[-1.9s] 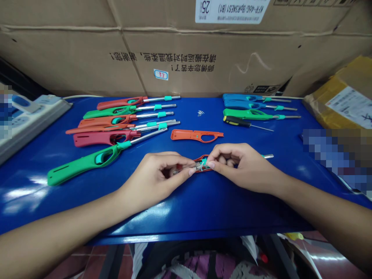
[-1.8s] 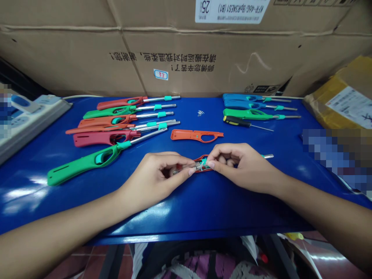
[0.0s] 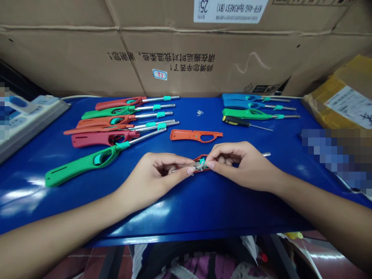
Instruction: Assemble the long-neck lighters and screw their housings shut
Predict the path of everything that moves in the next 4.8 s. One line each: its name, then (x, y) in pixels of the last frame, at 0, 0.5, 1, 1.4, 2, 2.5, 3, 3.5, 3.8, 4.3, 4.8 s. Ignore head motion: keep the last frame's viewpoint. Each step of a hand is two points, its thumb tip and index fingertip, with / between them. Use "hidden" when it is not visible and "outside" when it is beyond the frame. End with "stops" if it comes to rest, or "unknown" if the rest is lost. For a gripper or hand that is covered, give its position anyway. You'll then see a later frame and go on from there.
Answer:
left hand: (195, 170)/(198, 167) (195, 170)/(198, 166) (197, 170)/(199, 167) (198, 169)/(199, 166) (196, 168)/(198, 166) (194, 167)/(198, 163) (187, 169)/(192, 164) (187, 169)/(187, 163) (183, 167)/(187, 164) stops
right hand: (208, 164)/(207, 168) (206, 163)/(206, 168) (205, 164)/(205, 169) (205, 164)/(204, 169) (205, 162)/(203, 165) (206, 162)/(204, 165) (211, 164)/(205, 164) (208, 168)/(194, 160) (205, 179)/(191, 163) (208, 174)/(195, 161) (207, 176)/(192, 163)

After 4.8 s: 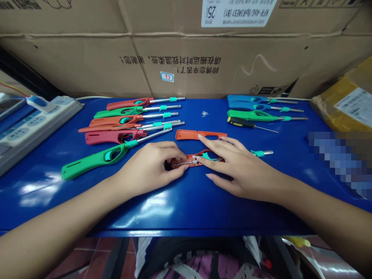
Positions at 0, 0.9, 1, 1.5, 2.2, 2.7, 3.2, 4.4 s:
orange long-neck lighter body: (199, 160) (198, 159) (198, 160) (197, 159) (197, 159) (201, 158) (204, 157) (205, 156)
left hand: (188, 165)/(191, 163) (190, 164)/(192, 163) (189, 164)/(192, 163) (190, 164)/(192, 162) (190, 163)/(192, 162) (191, 167)/(199, 157) (192, 164)/(204, 159) (187, 166)/(207, 160)
right hand: (211, 175)/(196, 162) (209, 175)/(200, 164) (209, 173)/(199, 161) (210, 173)/(196, 161) (211, 173)/(195, 162) (217, 158)/(214, 157) (215, 157)/(217, 159) (226, 158)/(221, 160)

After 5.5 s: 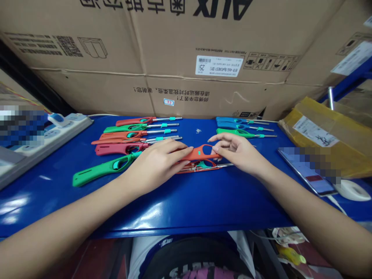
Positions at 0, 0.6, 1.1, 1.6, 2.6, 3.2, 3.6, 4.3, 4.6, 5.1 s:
orange lighter housing cover: (198, 153) (195, 165) (196, 165) (196, 165) (196, 164) (195, 165) (195, 165) (195, 164) (194, 165) (195, 162)
left hand: (186, 162)/(193, 151) (189, 173)/(191, 165) (189, 172)/(191, 164) (190, 172)/(191, 164) (189, 170)/(191, 163) (189, 172)/(190, 164) (188, 171)/(189, 163) (187, 169)/(190, 163) (188, 171)/(191, 166) (190, 168)/(191, 166)
right hand: (212, 148)/(209, 144) (209, 168)/(201, 160) (208, 170)/(201, 160) (207, 169)/(201, 160) (207, 168)/(201, 159) (207, 170)/(202, 161) (207, 170)/(202, 160) (206, 168)/(201, 163) (206, 168)/(200, 167) (210, 165)/(205, 165)

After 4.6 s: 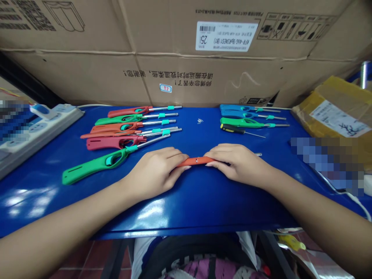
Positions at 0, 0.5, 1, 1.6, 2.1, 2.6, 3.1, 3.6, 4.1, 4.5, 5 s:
orange long-neck lighter body: (197, 163) (197, 160) (198, 158) (198, 160) (197, 154) (195, 146) (198, 150) (200, 157) (202, 157) (206, 163) (210, 162)
orange lighter housing cover: (195, 160) (196, 156) (196, 156) (196, 157) (195, 152) (192, 145) (195, 149) (197, 157) (199, 157) (202, 163) (206, 163)
black and yellow screwdriver: (239, 130) (239, 130) (239, 130) (239, 130) (239, 130) (239, 130) (239, 130) (239, 130) (238, 132) (234, 126) (216, 130)
left hand: (188, 167)/(191, 162) (190, 165)/(192, 162) (197, 166)/(200, 151) (194, 164)/(200, 156) (189, 155)/(193, 151) (170, 132)/(180, 136) (184, 149)/(186, 145) (185, 163)/(191, 149) (182, 162)/(187, 151) (187, 170)/(191, 159) (193, 176)/(195, 159)
right hand: (208, 164)/(202, 163) (212, 161)/(207, 160) (209, 164)/(200, 153) (208, 165)/(200, 153) (213, 160)/(208, 156) (213, 157)/(216, 161) (216, 155)/(210, 152) (226, 153)/(215, 153) (230, 135)/(229, 126) (227, 129)/(228, 120) (218, 136)/(214, 127)

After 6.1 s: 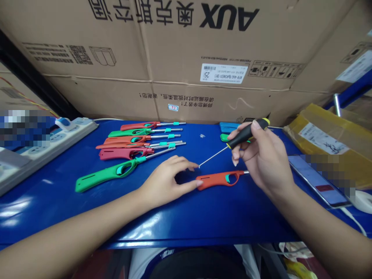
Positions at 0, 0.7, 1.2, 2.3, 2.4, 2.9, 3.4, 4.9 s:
black and yellow screwdriver: (235, 141) (227, 148) (224, 150) (225, 151) (225, 151) (224, 152) (223, 154) (221, 159)
small silver screw: (199, 167) (197, 171) (195, 172) (196, 172) (196, 172) (197, 172) (197, 175) (201, 177)
left hand: (202, 184)/(201, 170) (197, 176)/(200, 176) (196, 176)/(200, 176) (196, 176)/(200, 177) (196, 176)/(200, 177) (197, 177)/(201, 178) (198, 180)/(202, 180) (202, 191)/(206, 178)
right hand: (250, 120)/(240, 130) (240, 130)/(232, 138) (239, 133)/(231, 140) (241, 135)/(233, 142) (241, 135)/(232, 142) (239, 136)/(232, 142) (232, 142)/(227, 146) (229, 152)/(224, 154)

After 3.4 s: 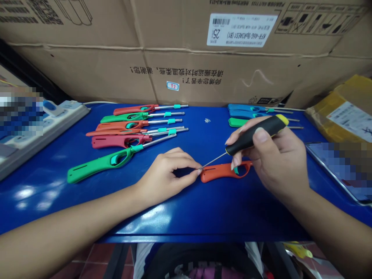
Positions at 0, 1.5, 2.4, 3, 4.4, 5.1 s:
black and yellow screwdriver: (238, 145) (237, 153) (237, 152) (241, 152) (240, 158) (236, 161)
small silver screw: (201, 168) (206, 174) (208, 178) (207, 179) stops
left hand: (201, 172)/(206, 173) (206, 184)/(211, 169) (206, 184)/(212, 170) (208, 188)/(213, 168) (211, 184)/(208, 177) (210, 185)/(208, 177)
right hand: (252, 128)/(242, 132) (247, 142)/(239, 144) (232, 150)/(240, 118) (249, 140)/(254, 126) (250, 144)/(251, 127) (237, 153)/(249, 126)

